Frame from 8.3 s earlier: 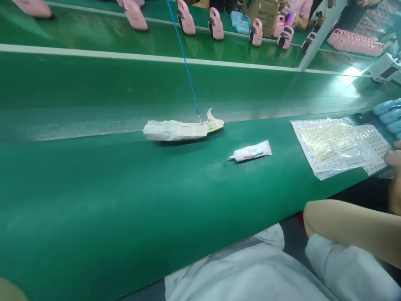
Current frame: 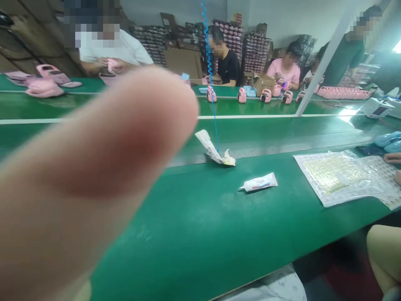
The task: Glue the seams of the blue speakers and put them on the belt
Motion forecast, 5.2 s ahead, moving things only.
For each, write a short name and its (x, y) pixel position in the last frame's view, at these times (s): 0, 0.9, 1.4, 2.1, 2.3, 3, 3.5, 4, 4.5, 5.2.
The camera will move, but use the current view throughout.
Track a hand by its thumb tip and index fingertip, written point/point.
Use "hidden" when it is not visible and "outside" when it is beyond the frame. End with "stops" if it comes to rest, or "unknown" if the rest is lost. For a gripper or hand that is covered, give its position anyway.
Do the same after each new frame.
white glue tube: (259, 183) (259, 183) (259, 183) (259, 183) (259, 183) (259, 183) (259, 183) (261, 179) (246, 155) (240, 156)

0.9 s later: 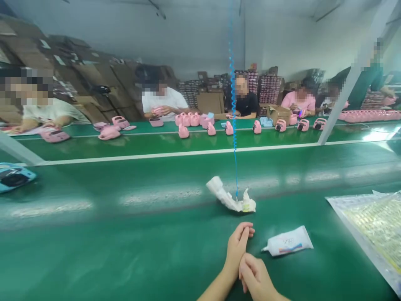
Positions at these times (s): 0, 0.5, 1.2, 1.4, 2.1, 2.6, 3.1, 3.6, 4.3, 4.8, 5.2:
white glue tube: (288, 242) (288, 242) (288, 242) (288, 242) (288, 242) (288, 242) (288, 234) (268, 201) (260, 202) (259, 199) (261, 202)
left hand: (249, 227)/(252, 227) (249, 229)/(253, 230) (251, 228)/(258, 227) (251, 228)/(257, 227) (250, 229)/(256, 228) (250, 229)/(256, 229) (248, 239)/(257, 242) (248, 251)/(260, 250) (251, 251)/(259, 246) stops

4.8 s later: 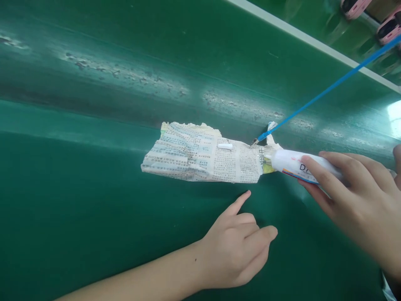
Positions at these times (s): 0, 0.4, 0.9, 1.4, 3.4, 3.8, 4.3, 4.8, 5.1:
white glue tube: (307, 169) (311, 176) (308, 168) hidden (316, 222) (308, 206) (303, 188) (301, 198) (299, 205)
left hand: (263, 242)/(276, 236) (263, 242)/(276, 236) (264, 235)/(275, 231) (267, 231)/(276, 229) (295, 230)/(297, 198) (259, 205)/(260, 190) (271, 202)/(274, 200) (270, 202)/(273, 200) (267, 218)/(266, 211)
right hand: (305, 181)/(308, 164) (312, 191)/(309, 174) (345, 189)/(300, 166) unknown

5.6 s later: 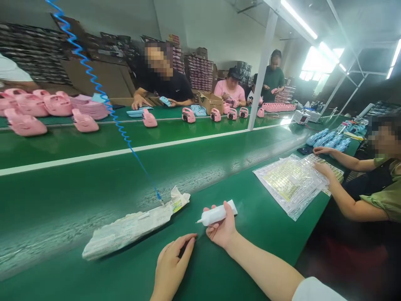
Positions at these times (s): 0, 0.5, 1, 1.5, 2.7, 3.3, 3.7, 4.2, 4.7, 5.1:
left hand: (194, 240)/(197, 240) (194, 240)/(197, 239) (192, 239)/(199, 236) (204, 241)/(211, 240) (204, 242)/(210, 243) stops

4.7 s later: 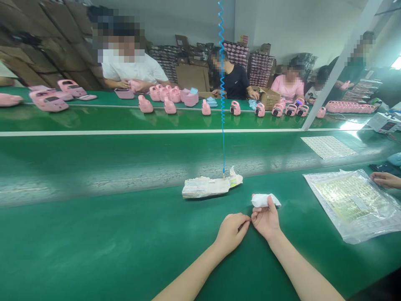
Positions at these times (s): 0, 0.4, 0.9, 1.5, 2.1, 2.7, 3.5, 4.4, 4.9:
white glue tube: (265, 201) (265, 201) (265, 201) (264, 201) (263, 199) (270, 177) (254, 182) (285, 168) (289, 170)
left hand: (247, 222)/(250, 227) (248, 221)/(250, 226) (248, 221)/(250, 226) (247, 221)/(250, 227) (260, 249)/(266, 239) outside/(298, 260) outside/(294, 278) (210, 195)/(255, 177) (199, 194)/(245, 172)
right hand: (264, 194)/(255, 196) (265, 193)/(257, 196) (265, 193)/(257, 195) (265, 195)/(255, 196) (267, 195)/(254, 196) (274, 164)/(269, 175) (262, 172)/(258, 187) (285, 184)/(272, 165) (296, 174)/(272, 166)

